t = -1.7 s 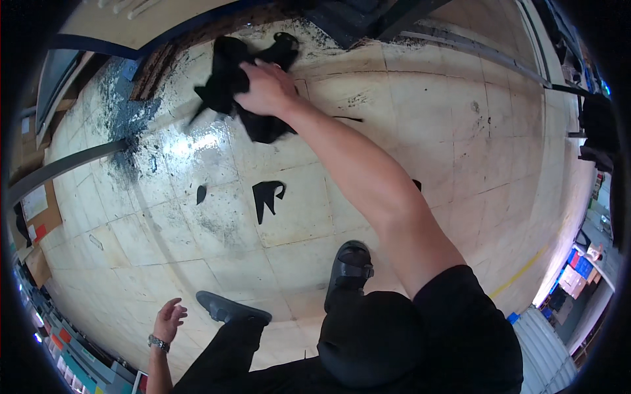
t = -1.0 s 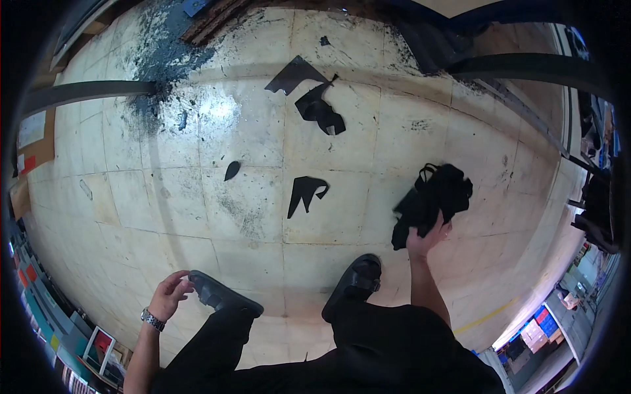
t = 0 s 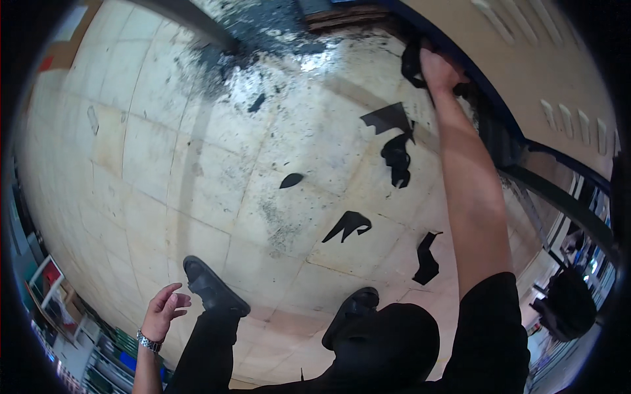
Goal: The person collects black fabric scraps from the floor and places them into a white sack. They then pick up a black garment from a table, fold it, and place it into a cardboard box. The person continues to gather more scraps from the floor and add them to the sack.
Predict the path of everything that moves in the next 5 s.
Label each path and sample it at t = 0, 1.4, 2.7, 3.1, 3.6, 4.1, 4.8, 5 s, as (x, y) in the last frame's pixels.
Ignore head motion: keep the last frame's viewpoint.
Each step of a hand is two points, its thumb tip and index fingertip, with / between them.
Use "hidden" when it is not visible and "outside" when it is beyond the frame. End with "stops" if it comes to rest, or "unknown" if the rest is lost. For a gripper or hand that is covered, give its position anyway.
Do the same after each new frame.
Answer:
bundle of black fabric scraps: (422, 65) (351, 53) (277, 172) (368, 96) (391, 129) (342, 205) (448, 142) (441, 237)
left hand: (175, 295)/(180, 285) (182, 302)/(188, 290) (192, 307)/(198, 292) (182, 307)/(190, 293) (187, 311)/(194, 295) (190, 303)/(197, 287) (189, 306)/(195, 288) (188, 298)/(194, 282)
right hand: (422, 38)/(444, 35) (317, 62)/(339, 43) (286, 196)/(271, 181) (376, 112)/(386, 85) (398, 173)/(407, 140) (356, 228)/(349, 217) (451, 166)/(464, 144) (441, 264)/(454, 249)

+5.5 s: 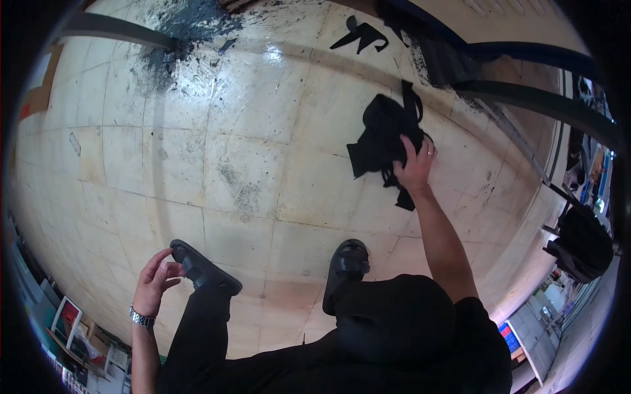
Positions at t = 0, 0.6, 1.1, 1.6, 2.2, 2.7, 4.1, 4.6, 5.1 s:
bundle of black fabric scraps: (390, 138) (311, 16) outside hidden hidden hidden hidden hidden hidden
left hand: (165, 262)/(170, 250) (148, 263)/(153, 245) (151, 368)/(149, 357) outside unknown
right hand: (395, 159)/(401, 134) (307, 3)/outside outside unknown

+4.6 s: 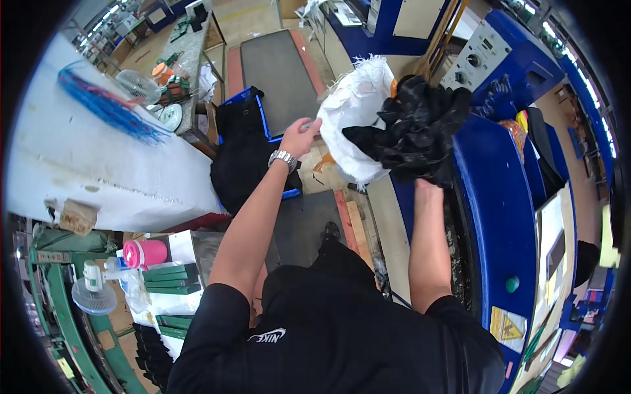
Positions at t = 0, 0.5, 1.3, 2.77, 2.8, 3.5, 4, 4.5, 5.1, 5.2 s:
bundle of black fabric scraps: (416, 128) (371, 142) (369, 152) (356, 131) (356, 131) (356, 131) hidden hidden hidden hidden
white woven sack: (355, 123) (347, 142) (391, 154) stops
left hand: (320, 120)/(313, 123) (334, 134)/(337, 133) (340, 145)/(343, 135) (240, 142)/(259, 152) (239, 142)/(259, 152) (237, 202)/(242, 203) (215, 212)/(220, 213) (204, 235)/(209, 238) (281, 315)/(287, 316) (287, 315)/(294, 315)
right hand: (435, 126)/(417, 116) (376, 128)/(377, 139) (369, 155)/(371, 153) (283, 176)/(286, 142) (284, 177)/(287, 143) (320, 232)/(327, 222) (343, 236)/(350, 240) (258, 179)/(266, 175) (292, 183)/(297, 180) (287, 178)/(293, 176)

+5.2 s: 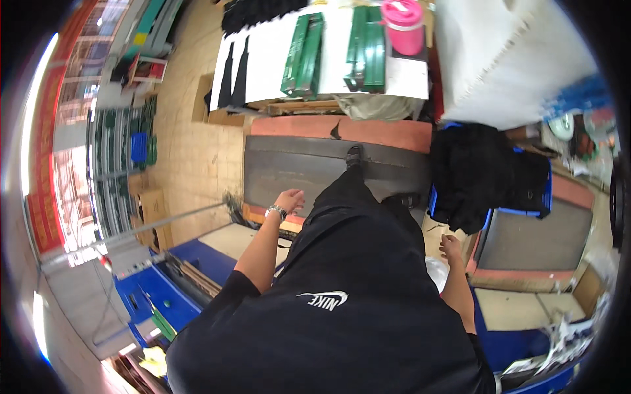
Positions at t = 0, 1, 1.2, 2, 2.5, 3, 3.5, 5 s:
large black fabric piece: hidden hidden hidden (233, 85) (233, 85) (236, 82) (238, 85) (160, 85)
left hand: (303, 192)/(303, 192) (258, 191)/(262, 192) (255, 202)/(259, 203) (227, 233)/(233, 235) (210, 237)/(216, 241) (180, 188)/(187, 192) (180, 191)/(187, 197) (173, 152)/(177, 153)
right hand: (441, 235)/(442, 237) (407, 192)/(412, 192) (405, 185)/(408, 189) (250, 128)/(255, 122) (231, 105)/(235, 103) (246, 86)/(248, 86) (246, 83)/(249, 84) (166, 89)/(166, 87)

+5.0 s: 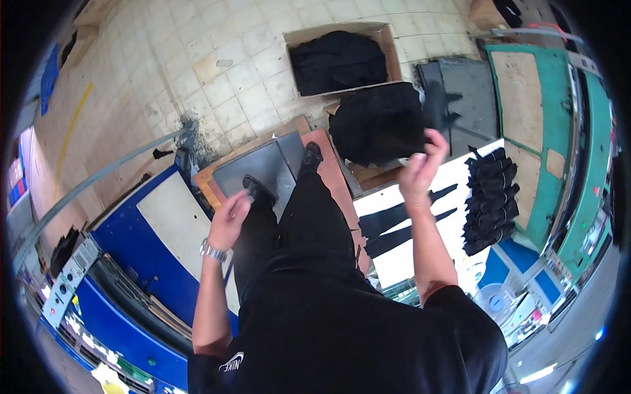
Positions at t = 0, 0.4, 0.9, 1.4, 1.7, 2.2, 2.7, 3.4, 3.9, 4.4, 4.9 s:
large black fabric piece: (437, 110) (266, 145) (149, 208) (156, 183) (196, 165) (201, 159) (194, 134) (194, 70) (181, 24) (87, 59) (69, 126)
left hand: (247, 206)/(246, 193) (229, 141)/(251, 145) (115, 210)/(135, 176) (111, 211)/(125, 182) (150, 167)/(160, 158) (200, 140)/(198, 147) (161, 150)/(176, 153) (172, 88)/(165, 80) (135, 32)/(142, 38) (71, 105)/(78, 106) (90, 156)/(100, 154)
right hand: (419, 151)/(423, 143) (227, 234)/(231, 229) (179, 129)/(127, 131) (146, 222)/(102, 198) (142, 246)/(121, 218) (197, 144)/(192, 130) (205, 86)/(188, 95) (160, 66)/(174, 54) outside (83, 27)/(93, 19) (53, 126)/(58, 119)

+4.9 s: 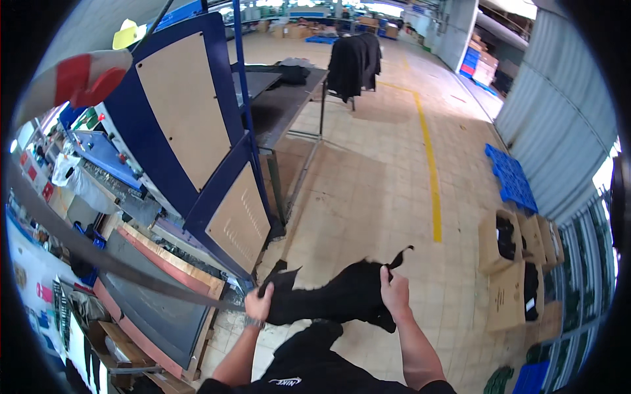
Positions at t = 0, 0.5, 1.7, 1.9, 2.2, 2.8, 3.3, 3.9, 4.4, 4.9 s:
large black fabric piece: (337, 295) (308, 268) (298, 269) (296, 268) (296, 267) (301, 261) (297, 253) (327, 224) (314, 210) (307, 214)
left hand: (272, 286)/(265, 291) (271, 306)/(267, 314) (301, 282)/(288, 288) (296, 281)/(284, 285) (296, 283)/(282, 285) (300, 272)/(294, 268) (288, 269)/(286, 262) (334, 230)/(326, 224) (319, 213)/(311, 208) (316, 220)/(309, 216)
right hand: (383, 268)/(385, 272) (341, 231)/(341, 227) (299, 254)/(293, 249) (295, 253)/(290, 251) (304, 258)/(295, 246) (302, 254)/(297, 249) (295, 245)/(291, 242) (339, 218)/(336, 207) (313, 196)/(307, 190) (303, 202)/(302, 191)

